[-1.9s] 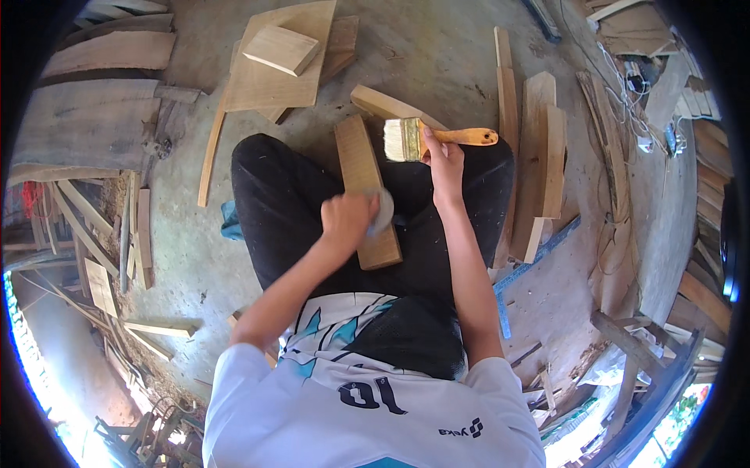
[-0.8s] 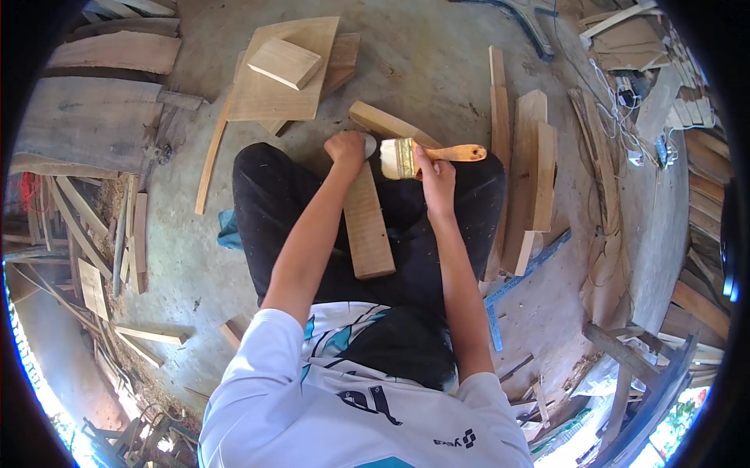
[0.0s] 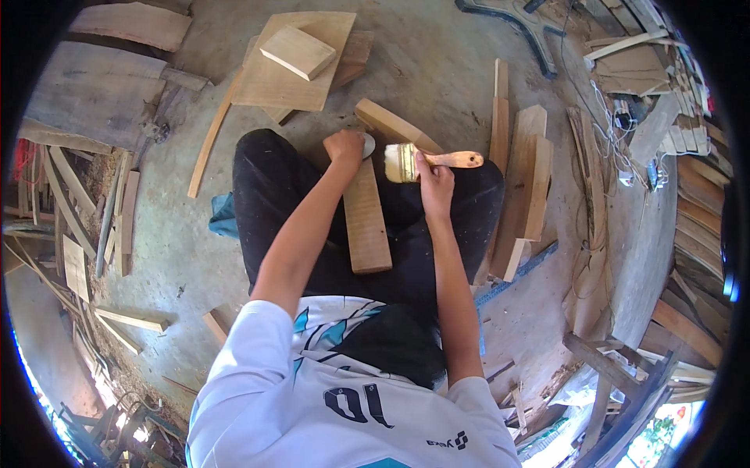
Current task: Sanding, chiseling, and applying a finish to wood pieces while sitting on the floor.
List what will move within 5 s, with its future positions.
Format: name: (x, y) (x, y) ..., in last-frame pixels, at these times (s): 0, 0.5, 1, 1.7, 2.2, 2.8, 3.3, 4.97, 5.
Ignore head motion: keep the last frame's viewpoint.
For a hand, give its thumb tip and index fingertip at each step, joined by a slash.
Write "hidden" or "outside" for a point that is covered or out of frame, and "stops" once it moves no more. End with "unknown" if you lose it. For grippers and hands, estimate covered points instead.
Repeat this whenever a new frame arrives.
paintbrush with orange handle: (425, 161) (431, 162) (433, 163) (385, 191) (377, 201) (393, 154) (395, 150) (344, 169) (347, 158)
round sanding disc: (364, 145) (378, 214) (383, 232) (304, 199) (313, 198) (285, 199) (273, 196) (313, 203) (316, 201)
left hand: (362, 140)/(353, 148) (377, 201)/(359, 209) (385, 221)/(365, 230) (284, 186)/(301, 207) (298, 184)/(306, 209) (271, 188)/(289, 197) (263, 189)/(272, 185) (299, 188)/(307, 205) (303, 187)/(311, 203)
right hand: (420, 155)/(419, 156) (428, 157)/(424, 155) (429, 157)/(425, 157) (376, 213)/(388, 209) (371, 208)/(380, 208) (380, 158)/(387, 158) (380, 152)/(387, 157) (337, 181)/(353, 180) (345, 167)/(361, 166)

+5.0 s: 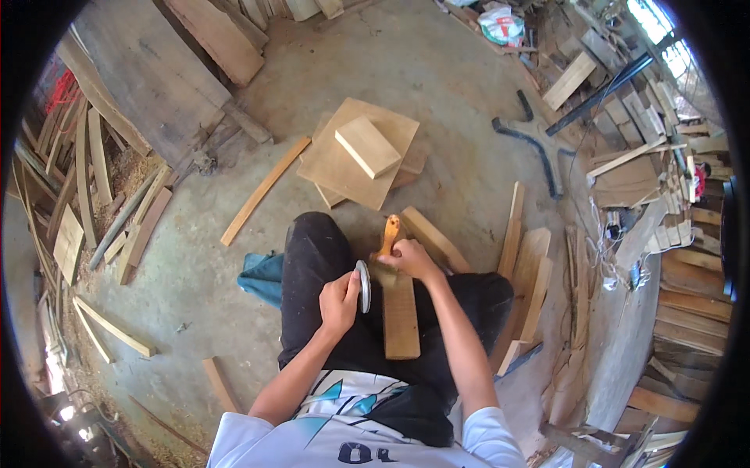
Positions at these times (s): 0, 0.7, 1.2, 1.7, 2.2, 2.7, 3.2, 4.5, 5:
paintbrush with orange handle: (387, 250) (378, 218) (465, 252) stops
round sanding disc: (363, 287) (364, 282) (404, 348) (395, 255) (393, 258) (392, 333) (404, 268) (404, 273) (392, 319)
left hand: (356, 272)/(356, 287) (359, 268)/(357, 281) (410, 338)/(391, 336) (399, 253)/(384, 254) (399, 254)/(383, 254) (404, 326)/(384, 325) (408, 262)/(392, 264) (407, 267)/(390, 270) (400, 312)/(381, 313)
right hand: (384, 259)/(396, 260) (381, 230)/(386, 230) (457, 248)/(458, 245) (468, 253)/(465, 250) stops

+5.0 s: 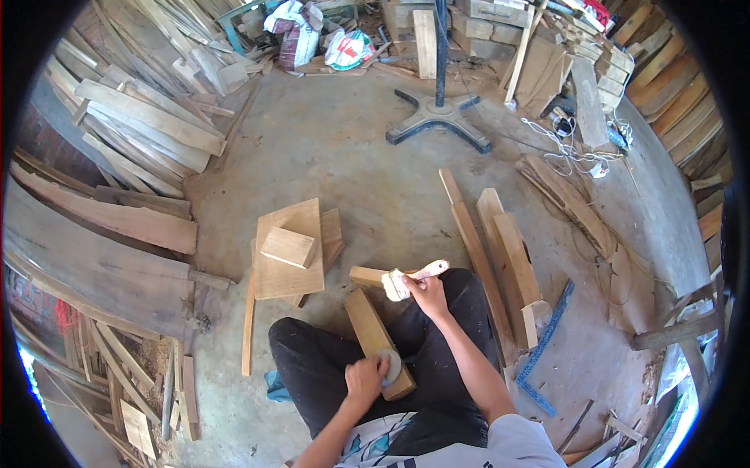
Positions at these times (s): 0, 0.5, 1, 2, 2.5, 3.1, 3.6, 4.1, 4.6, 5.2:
paintbrush with orange handle: (409, 280) (406, 279) (481, 339) (501, 440) (500, 438) (491, 423) (465, 328) (459, 313) (458, 314) (452, 314)
round sanding disc: (387, 367) (367, 311) (363, 325) (357, 319) (358, 320) (359, 324) (381, 322) (395, 370) (369, 307) (355, 296)
left hand: (388, 359)/(377, 368) (365, 302)/(355, 313) (360, 319)/(353, 326) (356, 312)/(350, 313) (357, 313)/(349, 315) (356, 315)/(350, 321) (382, 313)/(370, 324) (396, 362)/(383, 372) (365, 307)/(356, 300) (347, 293)/(345, 290)
right hand: (404, 279)/(405, 275) (401, 280)/(403, 276) (478, 343)/(471, 336) (508, 426)/(495, 430) (506, 422)/(498, 434) (491, 411)/(482, 420) (469, 312)/(457, 326) (462, 297)/(450, 307) (463, 298)/(452, 307) (457, 296)/(445, 306)

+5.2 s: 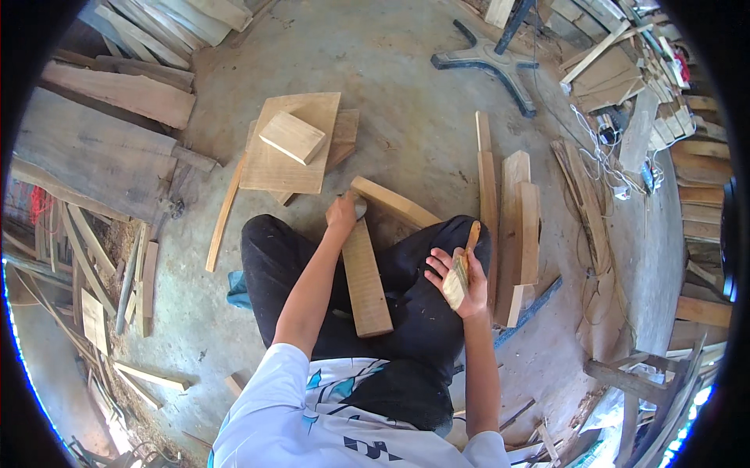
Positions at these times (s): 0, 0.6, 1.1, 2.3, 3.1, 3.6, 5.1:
paintbrush with orange handle: (462, 267) (466, 266) (462, 267) (367, 272) (365, 242) (377, 206) (367, 194)
round sanding disc: (356, 208) (369, 232) (369, 242) (316, 262) (322, 256) (324, 255) (331, 252)
left hand: (348, 202)/(347, 199) (364, 230)/(358, 225) (367, 236)/(358, 240) (304, 258)/(318, 261) (311, 248)/(319, 269) (312, 245)/(322, 265) (320, 244)/(327, 261)
right hand: (472, 250)/(458, 256) (475, 251)/(464, 256) (474, 252)/(462, 255) (362, 285)/(378, 282) (359, 242)/(368, 245) (365, 218)/(382, 218) (360, 198)/(374, 200)

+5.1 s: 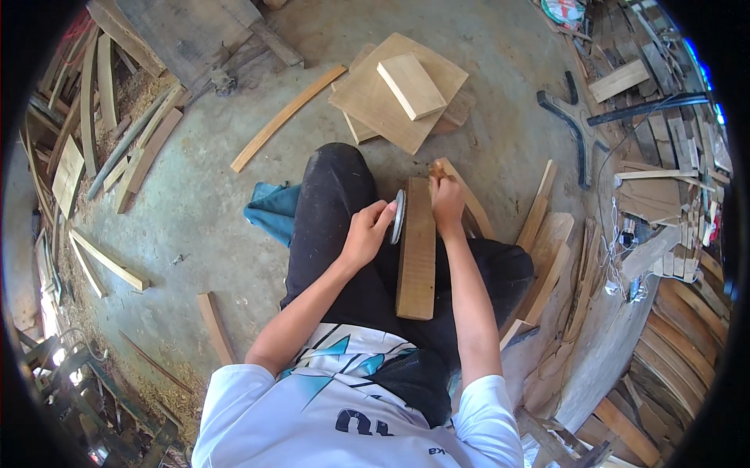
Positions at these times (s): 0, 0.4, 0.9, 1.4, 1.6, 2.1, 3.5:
paintbrush with orange handle: (438, 174) (432, 170) (455, 222) (442, 274) (438, 270) (466, 257) (526, 200)
round sanding disc: (398, 216) (398, 216) (405, 228) (392, 254) (395, 253) (407, 220) (437, 209)
long thick wooden block: (417, 248) (417, 248) (417, 248) (417, 248) (420, 243) (431, 253) (470, 211)
left hand: (394, 204)/(387, 223) (394, 204)/(387, 223) (403, 214)/(394, 225) (387, 249)/(399, 254) (391, 246)/(401, 251) (411, 222)/(422, 209) (433, 194)/(436, 181)
right hand: (431, 175)/(440, 183) (424, 175)/(431, 181) (464, 212)/(448, 213) (453, 261)/(432, 263) (448, 259)/(426, 258) (482, 250)/(456, 240) (545, 204)/(523, 190)

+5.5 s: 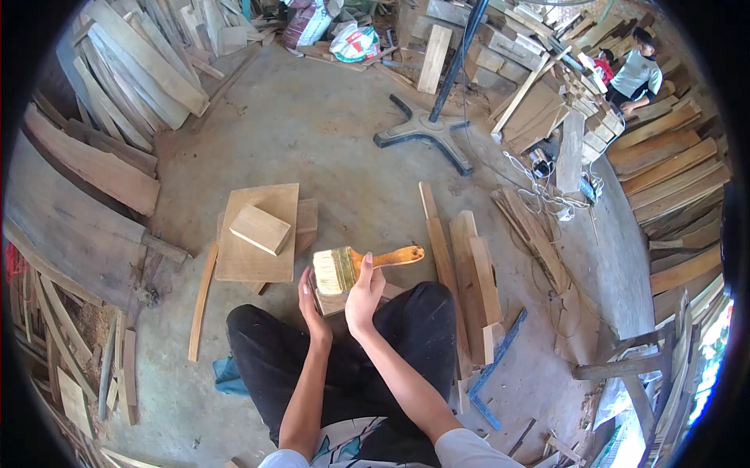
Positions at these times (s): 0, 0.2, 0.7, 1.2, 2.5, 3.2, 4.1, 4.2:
paintbrush with orange handle: (359, 264) (351, 264) (351, 275) (348, 281) (346, 283) (363, 282) (354, 282) (354, 282)
long thick wooden block: (340, 301) (336, 304) (347, 321) (348, 325) (345, 325) (361, 325) (354, 324) (354, 325)
left hand: (298, 291)/(306, 273) (302, 297)/(303, 269) (327, 300)/(336, 290) (327, 298)/(333, 288) (332, 297)/(336, 286) (349, 295)/(350, 281) (337, 297)/(340, 283) (336, 296)/(338, 284)
right hand: (366, 256)/(348, 269) (364, 253)/(347, 267) (357, 262)/(343, 273) (353, 269)/(343, 269) (356, 270)/(343, 262) (370, 270)/(350, 270) (358, 271)/(350, 287) (357, 270)/(352, 289)

